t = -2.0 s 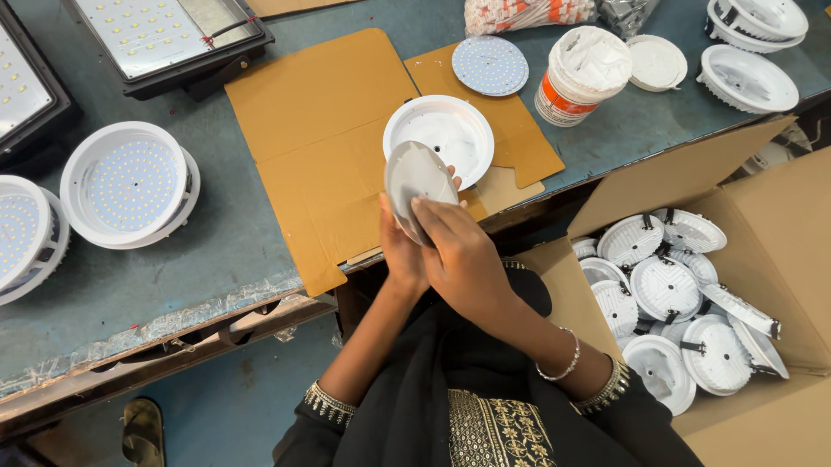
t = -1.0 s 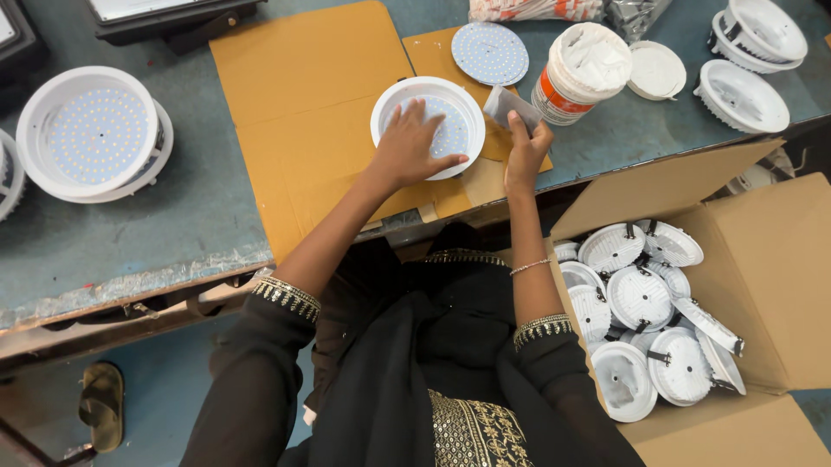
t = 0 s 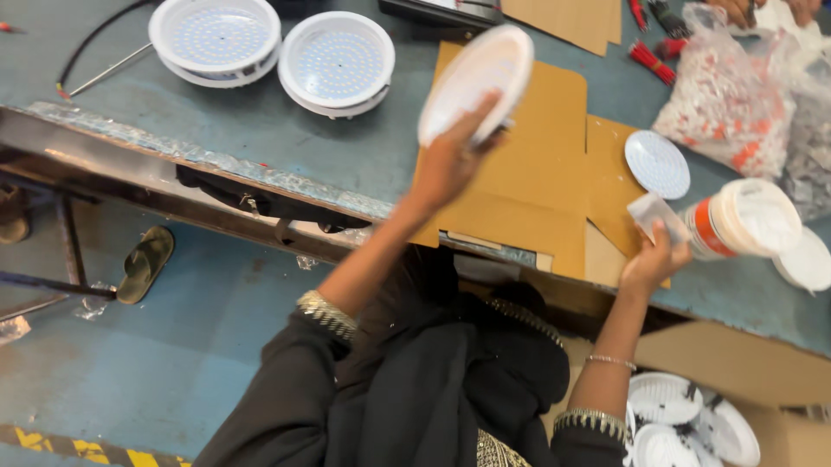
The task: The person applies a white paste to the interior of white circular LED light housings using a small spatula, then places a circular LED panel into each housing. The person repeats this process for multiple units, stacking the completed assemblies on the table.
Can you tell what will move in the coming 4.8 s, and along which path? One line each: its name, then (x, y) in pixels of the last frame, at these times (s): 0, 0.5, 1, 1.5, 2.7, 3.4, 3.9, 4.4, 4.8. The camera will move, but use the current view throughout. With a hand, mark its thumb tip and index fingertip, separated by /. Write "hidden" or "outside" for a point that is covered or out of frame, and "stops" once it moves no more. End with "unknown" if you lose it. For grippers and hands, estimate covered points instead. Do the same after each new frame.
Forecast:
small flat metal spatula: (658, 219) (649, 221) (524, 189) (480, 163) (472, 180) (508, 153) (633, 184) (780, 228) (755, 239)
round LED panel: (470, 88) (335, 48) (346, 59) stops
white round light housing: (475, 88) (336, 45) (344, 59) stops
white round light housing: (662, 397) (662, 397) (662, 397) (662, 397) (684, 444) (546, 227) (541, 224) (536, 225) (549, 202)
left hand: (499, 141)/(498, 98) (366, 93)/(369, 62) (506, 207)/(509, 194) (483, 179)/(480, 185) (477, 194)/(471, 199) (507, 164)/(501, 177) (583, 162)/(560, 165) (546, 192)/(535, 187) (546, 164)/(535, 160)
right hand: (661, 220)/(678, 215) (653, 226)/(661, 219) (540, 213)/(532, 200) (645, 351)/(650, 347) outside (591, 217)/(588, 206) (644, 196)/(631, 186) (798, 235)/(806, 229) (746, 246)/(746, 229)

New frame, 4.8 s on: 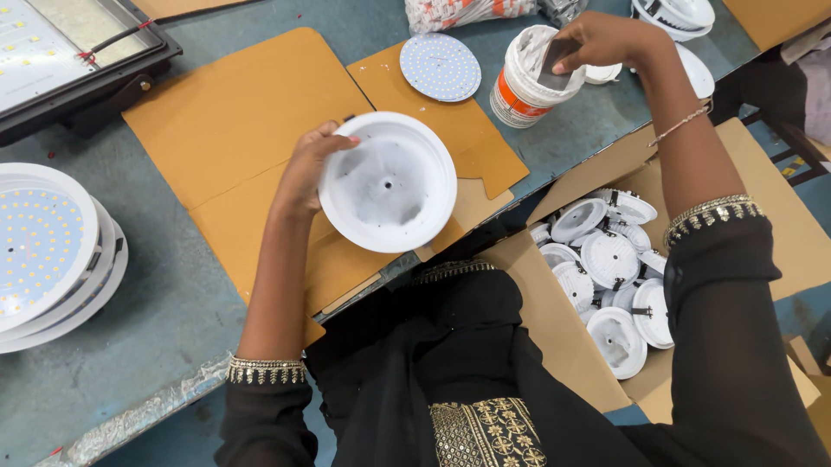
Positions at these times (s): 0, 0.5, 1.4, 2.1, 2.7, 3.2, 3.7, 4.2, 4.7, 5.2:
small flat metal spatula: (558, 62) (554, 48) (568, 36) (442, 122) (405, 156) (433, 133) (400, 145) (407, 176) (419, 168) (413, 199)
white round light housing: (387, 182) (380, 171) (379, 165) (385, 158) (392, 160) (405, 163) stops
left hand: (354, 141)/(342, 145) (345, 132)/(329, 123) (343, 129)/(332, 121) (342, 116)/(343, 108) (363, 131)/(356, 107) (384, 134)/(385, 103) (381, 129)/(385, 102) (378, 126)/(384, 102) (382, 130)/(385, 103) (379, 140)/(380, 110)
right hand: (557, 74)/(547, 57) (548, 53)/(554, 25) (562, 36)/(587, 16) (451, 128)/(442, 104) (413, 195)/(406, 168) (435, 124)/(447, 150) (402, 153)/(396, 128) (424, 211)/(397, 201) (449, 178)/(434, 158) (414, 218)/(409, 195)

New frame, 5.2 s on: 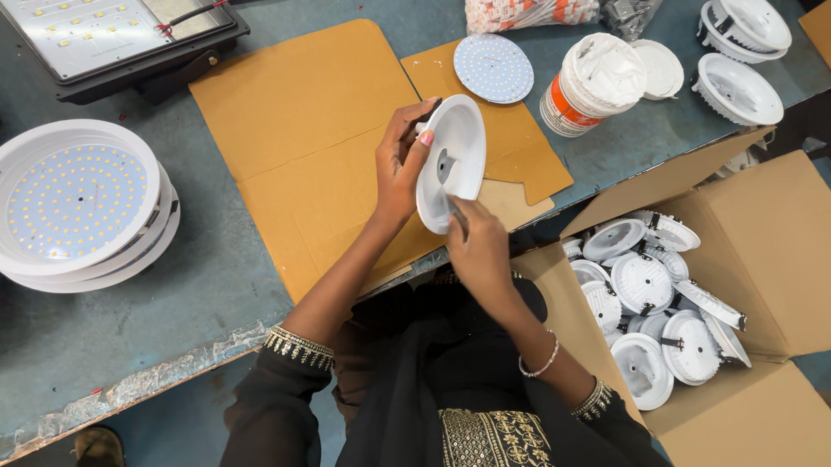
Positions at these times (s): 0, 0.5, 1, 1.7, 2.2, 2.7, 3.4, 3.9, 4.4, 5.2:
small flat metal spatula: (453, 197) (454, 161) (463, 173) (462, 140) (475, 192) (445, 176) (439, 169) (432, 161) (467, 182) (467, 146)
right hand: (452, 216)/(450, 193) (474, 160)/(470, 138) (470, 183)/(461, 164) (469, 154)/(458, 133) (469, 194)/(464, 177) (447, 185)/(449, 157) (446, 173)/(444, 158) (443, 177)/(433, 152) (488, 200)/(471, 181) (472, 156)/(470, 134)

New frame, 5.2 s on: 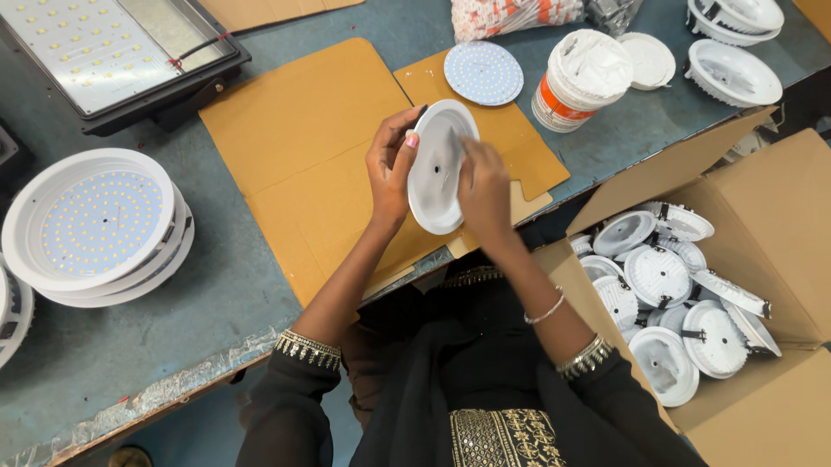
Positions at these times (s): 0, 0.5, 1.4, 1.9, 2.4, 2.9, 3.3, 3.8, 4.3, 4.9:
small flat metal spatula: (460, 148) (465, 148) (514, 156) (612, 128) (603, 51) (578, 47) (581, 49) (587, 39) (478, 145) (430, 212)
white round light housing: (443, 166) (439, 166) (423, 160) stops
round LED panel: (483, 73) (483, 73) (483, 73) (479, 72) (472, 73) (429, 75) (407, 203) (417, 201) (439, 185) (441, 223)
left hand: (413, 138)/(418, 113) (407, 136)/(412, 114) (357, 110)/(353, 96) (517, 95)/(466, 34) (505, 81)/(458, 17) (384, 40)/(414, 39) (313, 178)/(388, 146) (334, 186)/(406, 147) (369, 179)/(431, 140) (379, 229)/(419, 175)
right hand: (465, 157)/(462, 136) (466, 167)/(460, 149) (524, 155)/(518, 148) (621, 131)/(618, 120) (603, 59)/(607, 31) (572, 57)/(597, 22) (576, 46)/(601, 22) (587, 33)/(597, 13) (487, 160)/(473, 127) (460, 255)/(434, 228)

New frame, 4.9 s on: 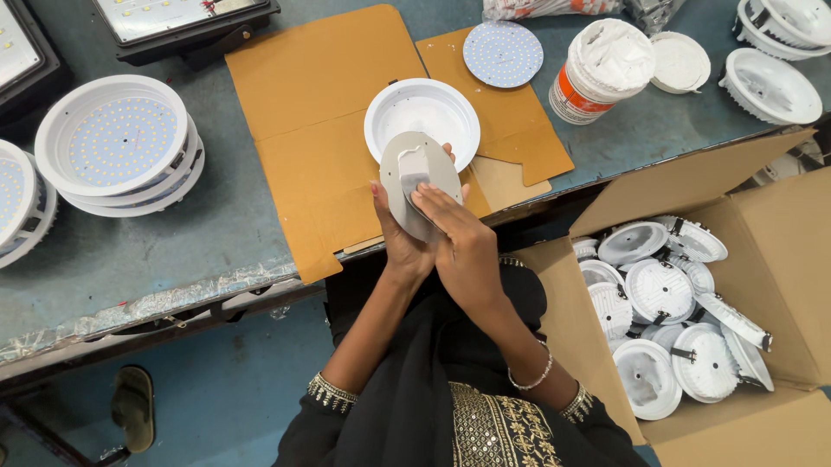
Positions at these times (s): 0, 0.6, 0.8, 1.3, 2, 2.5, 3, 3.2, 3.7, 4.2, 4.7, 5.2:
small flat metal spatula: (415, 176) (456, 178) (445, 192) (465, 175) (454, 188) (423, 215) (458, 189) (452, 192) (483, 215) (442, 205) (452, 199) (525, 120)
round LED panel: (421, 185) (431, 196) (429, 194) (436, 197) (426, 191) (423, 193) (429, 199) (427, 201) (416, 187) (418, 190) (385, 167) (423, 123)
left hand: (365, 185)/(416, 143) (402, 199)/(441, 167) (401, 198)/(438, 163) (426, 219)/(437, 152) (384, 178)/(433, 161) (370, 169)/(429, 155) (375, 173)/(432, 160) (372, 173)/(427, 158) (366, 169)/(422, 151) (394, 206)/(420, 165) (331, 173)/(374, 130) (460, 147)/(418, 76)
right hand: (440, 222)/(417, 191) (452, 185)/(442, 161) (452, 197)/(445, 177) (457, 181)/(459, 166) (453, 192)/(445, 173) (448, 228)/(424, 204) (476, 194)/(460, 177) (470, 198)/(451, 179) (478, 219)/(475, 204) (447, 214)/(447, 201) (467, 216)/(465, 210) (521, 124)/(523, 122)

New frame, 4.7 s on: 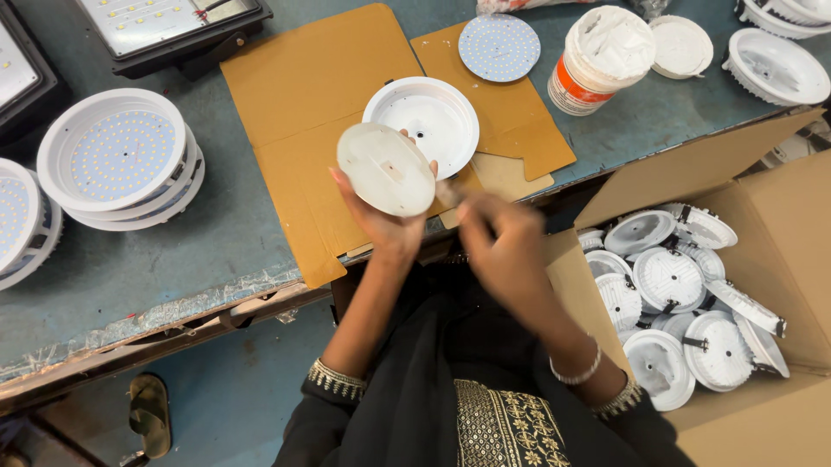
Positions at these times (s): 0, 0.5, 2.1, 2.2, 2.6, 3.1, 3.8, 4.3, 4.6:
small flat metal spatula: (454, 197) (525, 113) (526, 102) (527, 104) (535, 104) (400, 164) (329, 178) (350, 172) (333, 87)
white round light housing: (421, 128) (421, 128) hidden outside outside hidden hidden hidden hidden
round LED panel: (386, 169) (421, 121) hidden outside outside hidden hidden hidden hidden
white round light housing: (639, 231) (639, 231) (639, 231) (639, 231) (639, 231) (639, 231) (640, 229) (675, 246) (665, 229)
left hand: (331, 177)/(373, 131) (461, 144)/(414, 74) unknown
right hand: (470, 215)/(468, 208) (521, 117)/(523, 115) (521, 107)/(526, 97) (522, 107)/(528, 98) (534, 108)/(542, 100) (415, 183)/(402, 202) (610, 211)/(627, 219) (676, 241)/(663, 247) (709, 248)/(706, 240)

